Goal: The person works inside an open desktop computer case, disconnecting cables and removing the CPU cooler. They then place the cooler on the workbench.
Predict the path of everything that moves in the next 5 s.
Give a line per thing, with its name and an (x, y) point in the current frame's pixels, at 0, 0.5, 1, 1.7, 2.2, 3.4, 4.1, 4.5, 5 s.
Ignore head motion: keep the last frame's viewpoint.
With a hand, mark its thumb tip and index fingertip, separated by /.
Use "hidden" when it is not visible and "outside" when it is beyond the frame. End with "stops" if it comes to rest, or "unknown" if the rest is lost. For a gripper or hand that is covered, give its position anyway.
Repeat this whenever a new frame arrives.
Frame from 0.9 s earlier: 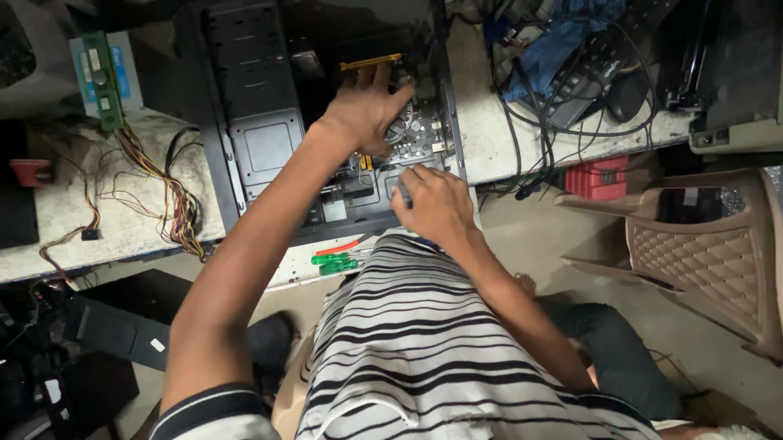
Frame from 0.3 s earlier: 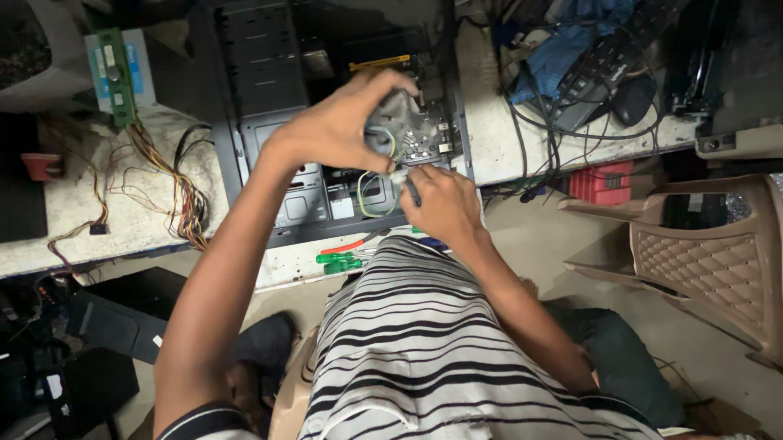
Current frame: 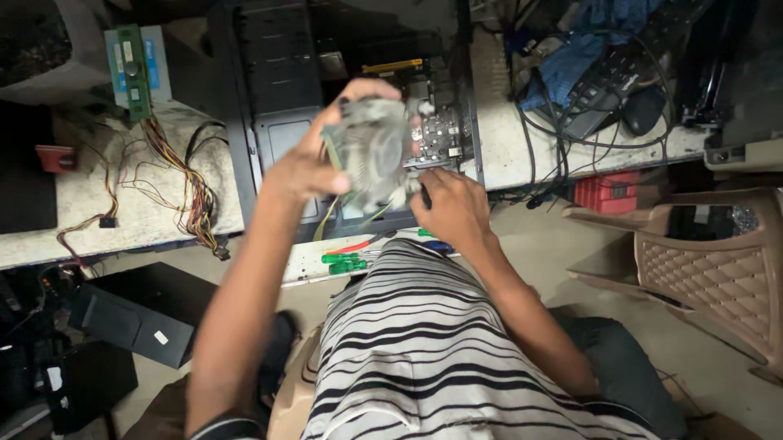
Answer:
round finned CPU cooler with fan: (372, 152) (365, 199) (344, 203) (346, 208) (347, 208) (176, 238) (116, 226) (76, 199) (57, 116)
left hand: (348, 188)/(395, 97) (319, 171)/(368, 138) (284, 223)/(351, 146) (311, 164)/(352, 148) (314, 170)/(354, 148) (139, 261)/(165, 213) (132, 228)/(106, 222) (99, 208)/(44, 193) (80, 137)/(17, 102)
right hand: (415, 195)/(422, 178) (421, 191)/(424, 182) (418, 186)/(426, 182) (420, 184)/(426, 182) (420, 185)/(427, 182) (421, 182)/(428, 180) (424, 178)/(430, 176) stops

